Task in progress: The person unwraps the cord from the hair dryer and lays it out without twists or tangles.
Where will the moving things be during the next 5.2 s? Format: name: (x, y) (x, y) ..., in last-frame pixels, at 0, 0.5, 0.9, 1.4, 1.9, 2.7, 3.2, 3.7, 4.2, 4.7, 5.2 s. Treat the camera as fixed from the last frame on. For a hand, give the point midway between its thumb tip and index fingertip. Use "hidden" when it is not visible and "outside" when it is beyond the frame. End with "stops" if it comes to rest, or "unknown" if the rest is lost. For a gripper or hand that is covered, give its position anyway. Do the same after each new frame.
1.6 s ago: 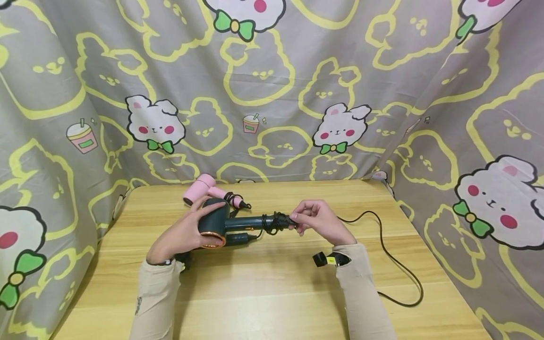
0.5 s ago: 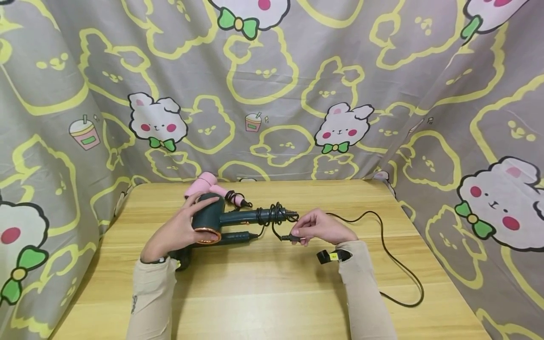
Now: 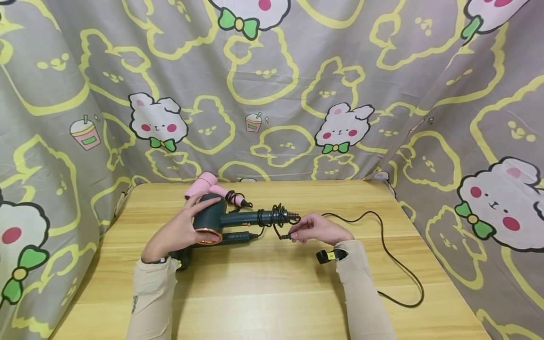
right hand: (291, 236) (299, 219) (304, 208) (311, 199) (311, 195) (307, 199) (301, 212) (293, 220) (293, 240) (294, 245) (296, 239)

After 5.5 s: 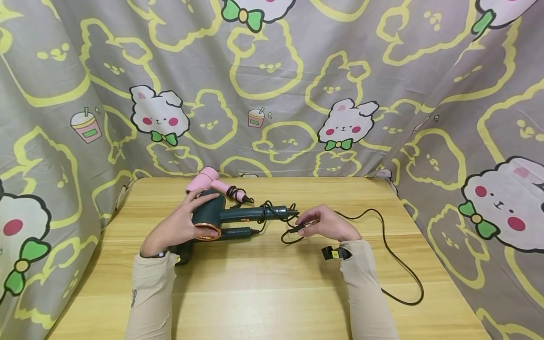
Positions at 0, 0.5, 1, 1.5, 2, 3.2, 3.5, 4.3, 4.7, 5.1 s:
dark green hair dryer with copper rim: (225, 214) (226, 215) (230, 218) (233, 220) (235, 222) (236, 222) (234, 220) (229, 216) (226, 214) (225, 213)
left hand: (217, 216) (218, 217) (222, 219) (226, 221) (230, 222) (230, 221) (227, 220) (221, 217) stops
right hand: (298, 231) (297, 229) (299, 222) (298, 208) (298, 201) (291, 213) (292, 222) (289, 241) (288, 233) (285, 229)

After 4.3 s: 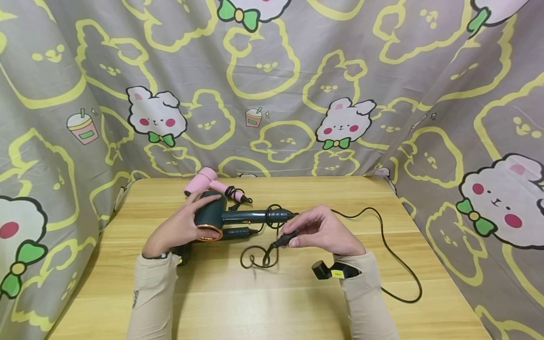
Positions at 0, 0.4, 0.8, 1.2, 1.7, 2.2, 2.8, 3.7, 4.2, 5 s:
dark green hair dryer with copper rim: (227, 216) (224, 215) (223, 214) (222, 213) (220, 212) (223, 214) (229, 218) (226, 218) (218, 213) (207, 203)
left hand: (219, 217) (216, 217) (215, 216) (214, 215) (213, 215) (215, 216) (221, 220) (217, 218) (209, 215) (195, 206)
right hand: (287, 241) (286, 233) (284, 229) (280, 233) (276, 238) (281, 228) (287, 216) (296, 196) (299, 192) (293, 198)

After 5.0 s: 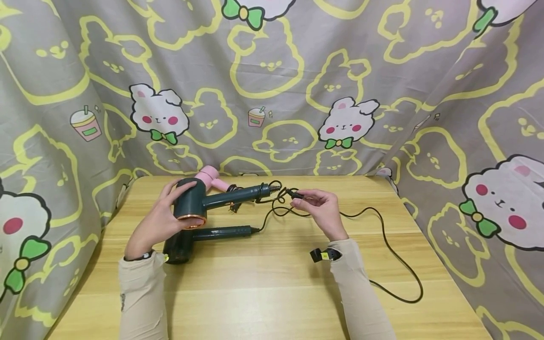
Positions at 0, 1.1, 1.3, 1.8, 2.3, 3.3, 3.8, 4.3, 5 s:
dark green hair dryer with copper rim: (209, 201) (217, 202) (219, 202) (223, 205) (230, 213) (230, 216) (220, 211) (209, 205) (201, 205)
left hand: (197, 204) (206, 203) (209, 204) (214, 208) (223, 214) (223, 217) (212, 212) (199, 206) (191, 206)
right hand: (295, 197) (275, 252) (272, 251) (270, 232) (285, 219) (302, 188) (307, 186) (310, 184) (334, 184)

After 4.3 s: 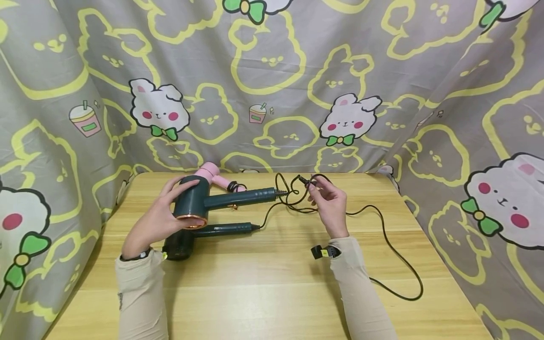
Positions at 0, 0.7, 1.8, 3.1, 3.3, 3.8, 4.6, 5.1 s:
dark green hair dryer with copper rim: (210, 202) (200, 203) (198, 230) (186, 282) (184, 278) (180, 263) (174, 244) (174, 245)
dark green hair dryer: (198, 233) (198, 233) (198, 233) (198, 233) (202, 235) (203, 220) (206, 210) (207, 209)
left hand: (200, 203) (191, 203) (183, 226) (176, 280) (174, 275) (171, 261) (165, 241) (162, 230)
right hand: (311, 181) (335, 181) (465, 175) (388, 171) (381, 175) (367, 182) (369, 191) (367, 187)

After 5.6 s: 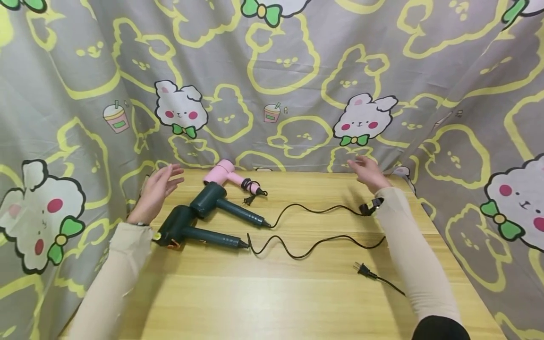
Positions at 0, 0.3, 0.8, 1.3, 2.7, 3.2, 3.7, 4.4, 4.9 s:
pink hair dryer: (228, 175) (228, 175) (228, 175) (228, 173) (244, 162) (256, 162) (266, 168) (264, 189) (259, 191)
left hand: (174, 166) (185, 158) (195, 165) (199, 171) (220, 160) (235, 168) (250, 185) (254, 196) (253, 198)
right hand: (353, 158) (314, 157) (275, 172) (263, 183) (276, 168) (294, 166) (307, 172) (305, 186) (301, 188)

